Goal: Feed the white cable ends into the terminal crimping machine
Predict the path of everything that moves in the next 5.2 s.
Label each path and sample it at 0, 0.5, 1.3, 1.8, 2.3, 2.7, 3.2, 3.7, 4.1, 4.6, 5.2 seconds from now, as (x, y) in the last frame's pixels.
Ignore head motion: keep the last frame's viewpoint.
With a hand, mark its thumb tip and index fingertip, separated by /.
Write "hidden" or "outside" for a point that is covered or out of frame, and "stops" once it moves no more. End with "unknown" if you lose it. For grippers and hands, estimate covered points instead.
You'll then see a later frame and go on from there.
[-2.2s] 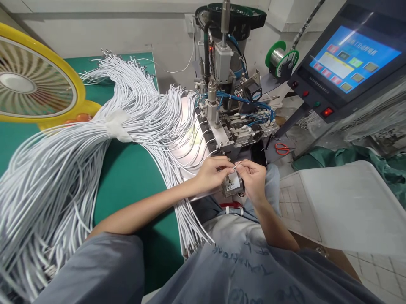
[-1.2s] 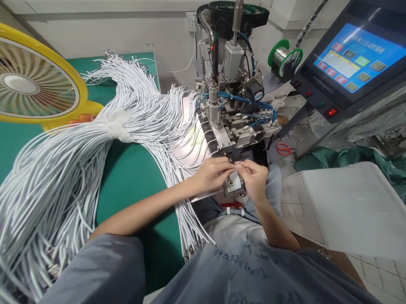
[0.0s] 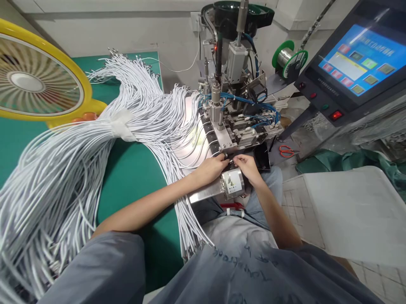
white cable: (230, 160) (230, 161) (230, 159) (227, 162) (219, 159) hidden hidden hidden hidden hidden hidden
white cable: hidden hidden hidden hidden (197, 218) (214, 198) (243, 174) (242, 176) (242, 176) (241, 174) (239, 170)
left hand: (223, 164)/(227, 162) (222, 165)/(229, 161) (222, 166)/(228, 162) (214, 166)/(216, 169) (210, 161)/(213, 161) (229, 170)/(230, 169) (239, 177)/(239, 184) (241, 178)/(241, 183) (242, 178)/(245, 181) (235, 175)/(239, 178) (230, 171)/(231, 175)
right hand: (233, 158)/(232, 161) (233, 160)/(233, 161) (232, 158)/(233, 160) (231, 157)/(234, 163) (203, 211)/(208, 218) (218, 203)/(221, 214) (250, 174)/(247, 171) (245, 174)/(245, 174) (245, 174)/(241, 173) (244, 176)/(242, 179) (241, 170)/(240, 176)

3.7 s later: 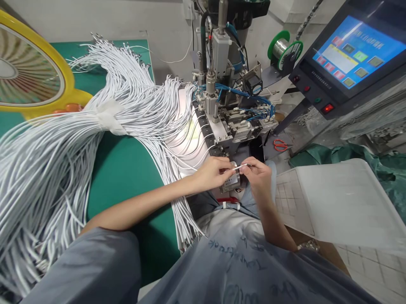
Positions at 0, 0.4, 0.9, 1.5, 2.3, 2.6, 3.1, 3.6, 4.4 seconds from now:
white cable: (237, 168) (238, 168) (237, 166) (234, 162) (225, 154) (226, 155) (227, 155) (225, 154) (217, 156)
left hand: (236, 170)/(236, 176) (238, 170)/(240, 173) (231, 167)/(235, 170) (226, 163)/(226, 168) (218, 157)/(218, 160) (217, 159)/(226, 156) (216, 159)/(226, 156) (217, 160)/(226, 155) (208, 160)/(210, 164)
right hand: (240, 166)/(240, 166) (241, 166)/(236, 165) (239, 168)/(237, 171) (237, 162)/(235, 168) (229, 152)/(227, 154) (228, 153)/(228, 156) (228, 153)/(228, 156) (228, 152)/(225, 153) (235, 148)/(235, 153)

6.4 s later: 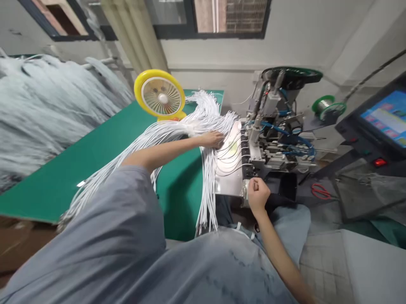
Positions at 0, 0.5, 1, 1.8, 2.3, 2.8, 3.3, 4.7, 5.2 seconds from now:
white cable: hidden (217, 181) (217, 188) (247, 185) (252, 179) (258, 173) stops
left hand: (220, 146)/(225, 138) (223, 140)/(227, 133) (215, 179)/(222, 175) (242, 189)/(247, 184) (248, 179)/(248, 181) (255, 173)/(253, 178) (254, 170)/(255, 176) (251, 173)/(249, 177) (251, 173)/(254, 175)
right hand: (251, 181)/(248, 184) (221, 184)/(216, 179) (222, 192)/(218, 188) (247, 187)/(244, 191) (254, 182)/(251, 191) (262, 173)/(259, 171) (258, 169)/(257, 171) (262, 173)/(258, 174) (260, 171)/(259, 174)

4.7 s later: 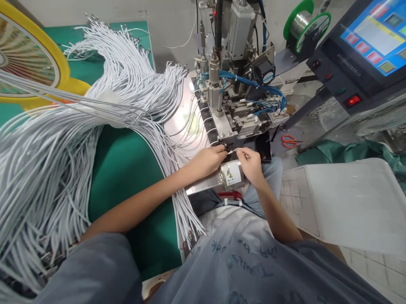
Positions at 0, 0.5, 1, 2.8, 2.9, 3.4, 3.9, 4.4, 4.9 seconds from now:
white cable: (231, 152) (230, 151) (231, 152) (239, 173) (240, 172) (236, 161) stops
left hand: (223, 157)/(222, 160) (223, 155)/(227, 155) (221, 156)/(229, 153) (240, 173)/(242, 176) (240, 171)/(241, 174) (236, 165)/(239, 169) (232, 163)/(236, 168) stops
right hand: (237, 152)/(232, 153) (233, 149)/(233, 152) (232, 151)/(233, 153) (222, 184)/(221, 190) (231, 174)/(230, 178) (238, 160)/(234, 159) (237, 159)/(235, 165) (237, 157)/(235, 165) (236, 160)/(238, 168)

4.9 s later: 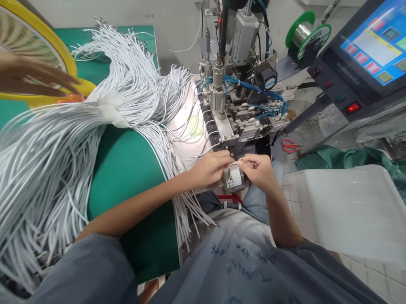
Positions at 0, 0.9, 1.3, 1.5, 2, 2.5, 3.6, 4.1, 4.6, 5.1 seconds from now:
white cable: (235, 163) (234, 162) (231, 162) (231, 159) (232, 154) (233, 154) (233, 154) (232, 154) (221, 156) (212, 148)
left hand: (233, 164)/(236, 168) (233, 164)/(235, 168) (224, 167)/(229, 166) (227, 162)/(231, 165) (226, 158)/(225, 158) (220, 159)/(230, 154) (223, 159)/(230, 154) (222, 159)/(229, 155) (211, 161)/(212, 162) (207, 153)/(210, 152)
right hand: (238, 162)/(238, 170) (235, 159)/(235, 167) (234, 161)/(236, 170) (234, 156)/(235, 167) (237, 154)/(234, 154) (235, 152)/(234, 155) (235, 154)/(235, 155) (232, 151)/(234, 155) (238, 150)/(239, 157) (197, 203)/(197, 212)

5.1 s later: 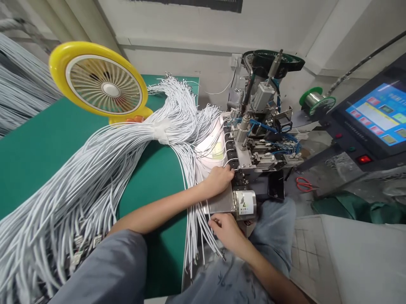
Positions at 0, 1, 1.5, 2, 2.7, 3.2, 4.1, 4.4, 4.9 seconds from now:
white cable: (209, 220) (257, 191) (255, 190) (252, 188) (253, 187) (253, 185) (253, 185) (251, 183) (249, 180)
left hand: (227, 175)/(229, 175) (256, 193)/(259, 197) (253, 192)/(256, 196) (245, 190)/(248, 192) (249, 190)/(249, 197) (250, 188)/(251, 193) (250, 189)/(252, 193) (243, 185)/(248, 188) (239, 182)/(245, 182)
right hand: (211, 221)/(209, 231) (258, 190)/(259, 193) (258, 189)/(255, 194) (257, 189)/(258, 201) (257, 188)/(254, 183) (262, 183)/(259, 183) (258, 184)/(257, 186) (255, 182)/(253, 185) (251, 180)/(250, 182)

